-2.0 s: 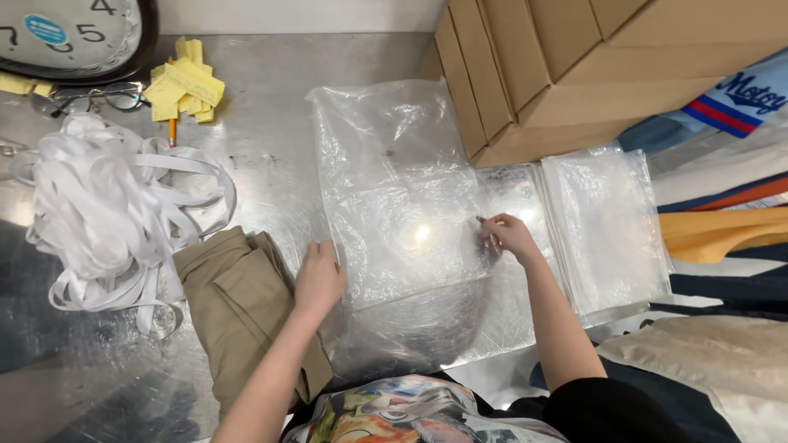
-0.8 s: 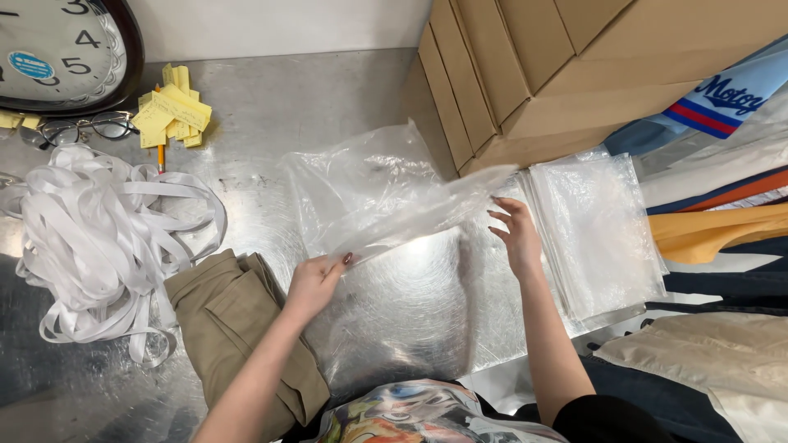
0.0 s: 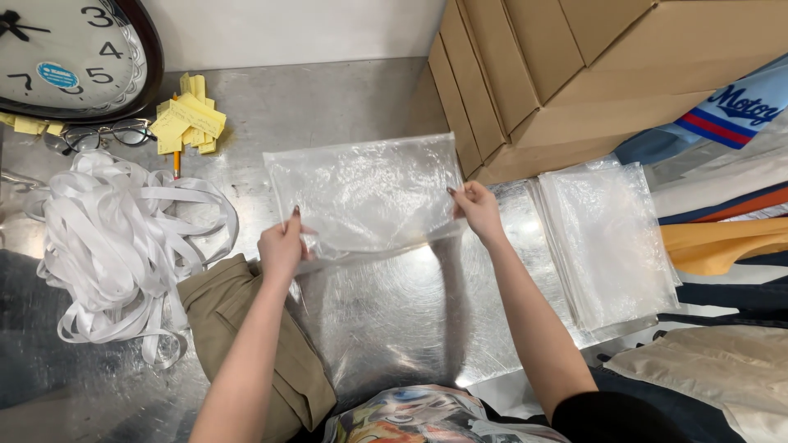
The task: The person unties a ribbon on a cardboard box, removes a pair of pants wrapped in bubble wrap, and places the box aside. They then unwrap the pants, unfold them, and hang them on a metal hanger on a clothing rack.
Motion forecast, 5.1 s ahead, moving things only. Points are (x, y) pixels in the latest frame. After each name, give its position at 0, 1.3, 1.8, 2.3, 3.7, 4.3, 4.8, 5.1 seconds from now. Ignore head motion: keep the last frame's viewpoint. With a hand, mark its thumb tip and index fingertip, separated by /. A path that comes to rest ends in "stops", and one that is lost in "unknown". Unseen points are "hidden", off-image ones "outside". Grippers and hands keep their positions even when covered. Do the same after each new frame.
clear plastic bag: (367, 197) (370, 222) (369, 221) (364, 223) (406, 256) (641, 239) (613, 243) (613, 243)
left hand: (299, 216)/(311, 234) (313, 278)/(294, 263) (357, 239)/(337, 210) (357, 241)/(336, 214) (347, 273)/(331, 254) (606, 196)/(607, 158) (468, 255)/(463, 239) (284, 296)/(272, 288)
right hand: (453, 194)/(456, 195) (456, 233)/(459, 230) (368, 219)/(380, 188) (368, 224)/(376, 193) (473, 257)/(476, 264) (658, 315)/(656, 321) (618, 306)/(615, 333) (480, 272)/(483, 290)

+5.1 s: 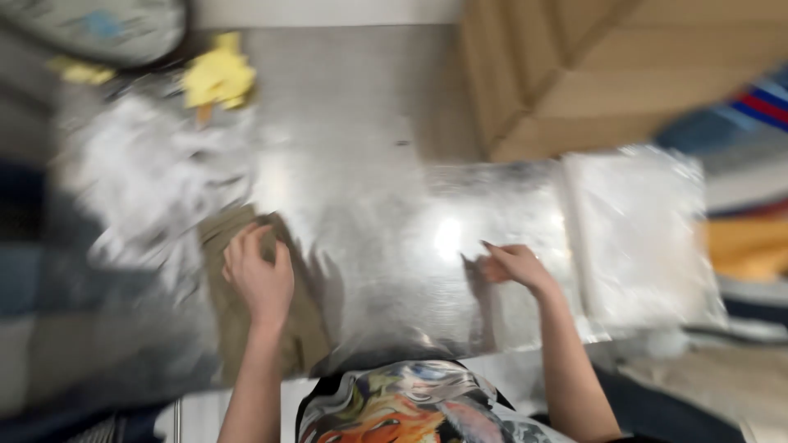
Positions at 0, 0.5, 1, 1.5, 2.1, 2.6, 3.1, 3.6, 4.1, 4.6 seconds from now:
khaki pants: (265, 302) (248, 294) (364, 232) (406, 224) (370, 226) (381, 227) (395, 232) (406, 232) (408, 233) (387, 234)
left hand: (281, 241)/(271, 232) (240, 279)/(221, 290) (361, 231)/(343, 224) (392, 232)/(369, 209) (369, 222)/(331, 194) (350, 250)/(321, 206) (263, 242)/(246, 228) (301, 251)/(279, 226) (299, 251)/(267, 232) (261, 267)/(246, 267)
right hand: (482, 243)/(485, 264) (257, 282)/(281, 257) (371, 229)/(399, 203) (443, 223)/(450, 202) (403, 215)/(399, 218) (457, 216)/(455, 217) (506, 219)/(507, 218) (520, 219)/(522, 217) (515, 216)/(554, 194) (410, 226)/(433, 197)

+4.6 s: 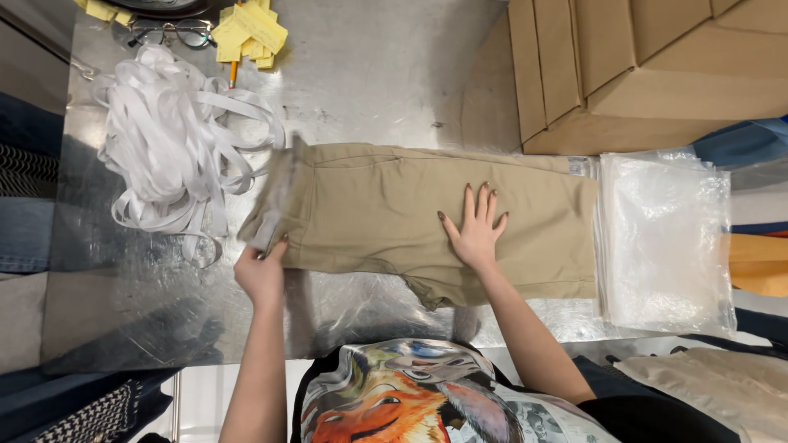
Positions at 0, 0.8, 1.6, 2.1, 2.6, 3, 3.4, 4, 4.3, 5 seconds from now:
khaki pants: (425, 221) (418, 221) (404, 226) (390, 223) (392, 223) (407, 243) (421, 358) outside outside outside
left hand: (288, 242)/(272, 241) (279, 243)/(256, 244) (228, 237)/(214, 217) (212, 197)/(215, 176) (239, 187)/(271, 169) (266, 192)/(270, 187) (264, 267)/(259, 267) outside outside outside
right hand: (442, 215)/(469, 187) (435, 212)/(459, 178) (309, 179)/(288, 133) (322, 190)/(320, 178) (391, 248)/(396, 248) (455, 280)/(467, 284) (552, 421)/outside outside outside outside

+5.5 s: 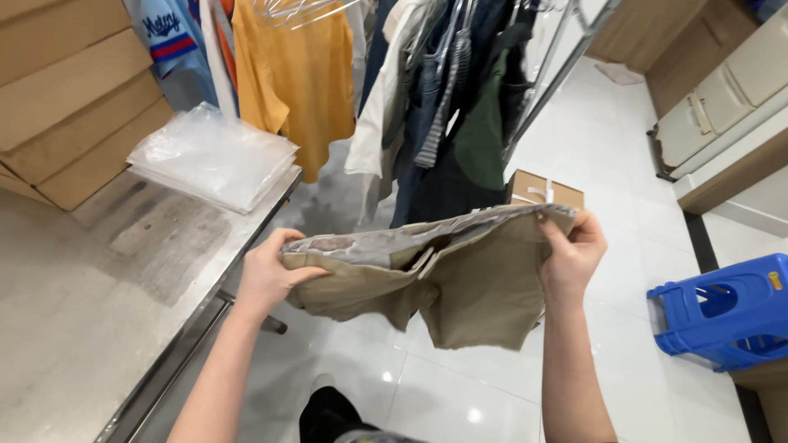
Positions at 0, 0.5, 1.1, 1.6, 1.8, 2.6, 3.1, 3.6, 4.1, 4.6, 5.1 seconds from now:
khaki pants: (431, 281) (401, 197) (390, 176) (405, 183) (403, 182) (398, 178) (398, 176) (409, 177) (388, 187) (358, 193) (329, 172)
left hand: (326, 274)/(301, 241) (294, 200)/(282, 201) (278, 172)/(281, 176) (320, 215)/(327, 202) (327, 221)/(334, 210) (330, 210)/(334, 203) (330, 211)/(334, 202) (351, 194)/(352, 190) (326, 174)/(332, 165) (318, 147)/(321, 140) (301, 124)/(305, 123)
right hand: (534, 215)/(557, 225) (499, 153)/(514, 168) (479, 132)/(493, 145) (458, 126)/(472, 133) (451, 124)/(465, 131) (451, 126)/(463, 133) (450, 125)/(462, 133) (459, 134)/(472, 141) (453, 167)/(469, 171) (424, 191)/(436, 190) (393, 155)/(393, 156)

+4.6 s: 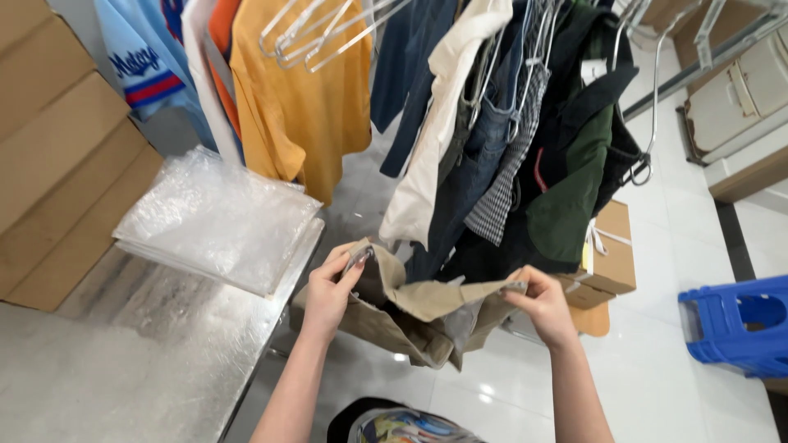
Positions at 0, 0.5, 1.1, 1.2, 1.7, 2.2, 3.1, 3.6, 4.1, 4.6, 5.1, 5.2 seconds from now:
khaki pants: (419, 314) (389, 310) (342, 287) (344, 281) (333, 262) (340, 252) (368, 290) (377, 321) (381, 329) (391, 346) (404, 345) (405, 344)
metal wire hanger: hidden hidden (358, 0) outside outside (410, 8) (496, 241) (498, 265) (497, 271) (496, 287) (489, 291) (488, 293)
left hand: (366, 262)/(368, 248) (344, 240)/(349, 234) (315, 223)/(318, 239) (311, 218)/(318, 227) (306, 206)/(314, 216) (324, 202)/(323, 214) (334, 220)/(340, 210) (340, 239)/(346, 232) (340, 250)/(347, 244) (357, 256)/(366, 257) (378, 247)/(377, 258) (383, 250)/(377, 259)
right hand: (497, 296)/(515, 297) (464, 264)/(462, 263) (333, 10)/(340, 26) (333, 10)/(339, 23) (383, 14)/(378, 7) (431, 40)/(420, 36) (554, 258)/(540, 254) (566, 286)/(550, 281) (552, 288)/(542, 286) (511, 284)/(512, 300) (506, 283)/(509, 303) (502, 284)/(505, 304)

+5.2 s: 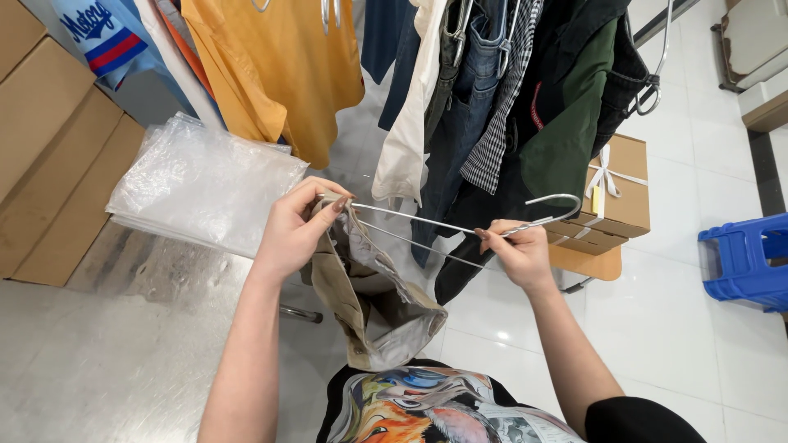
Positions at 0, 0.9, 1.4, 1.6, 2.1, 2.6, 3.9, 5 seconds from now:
khaki pants: (373, 295) (373, 281) (386, 279) (381, 272) (365, 266) (356, 275) (368, 284) (372, 292)
metal wire hanger: (465, 240) (456, 222) (455, 212) (448, 178) (442, 173) (398, 177) (367, 191) (416, 176)
left hand: (344, 201)/(339, 212) (351, 207)/(324, 208) (357, 209)/(323, 217) (337, 200)/(296, 217) (323, 204)/(269, 229) (281, 233)/(241, 268) (266, 280)/(251, 294) (309, 254)/(300, 270)
right hand: (480, 229)/(483, 250) (478, 209)/(481, 234) (477, 189)/(481, 207) (515, 190)/(527, 180) (430, 237)/(430, 235) (448, 227)/(445, 227) (481, 226)/(473, 227) (437, 252)/(424, 236)

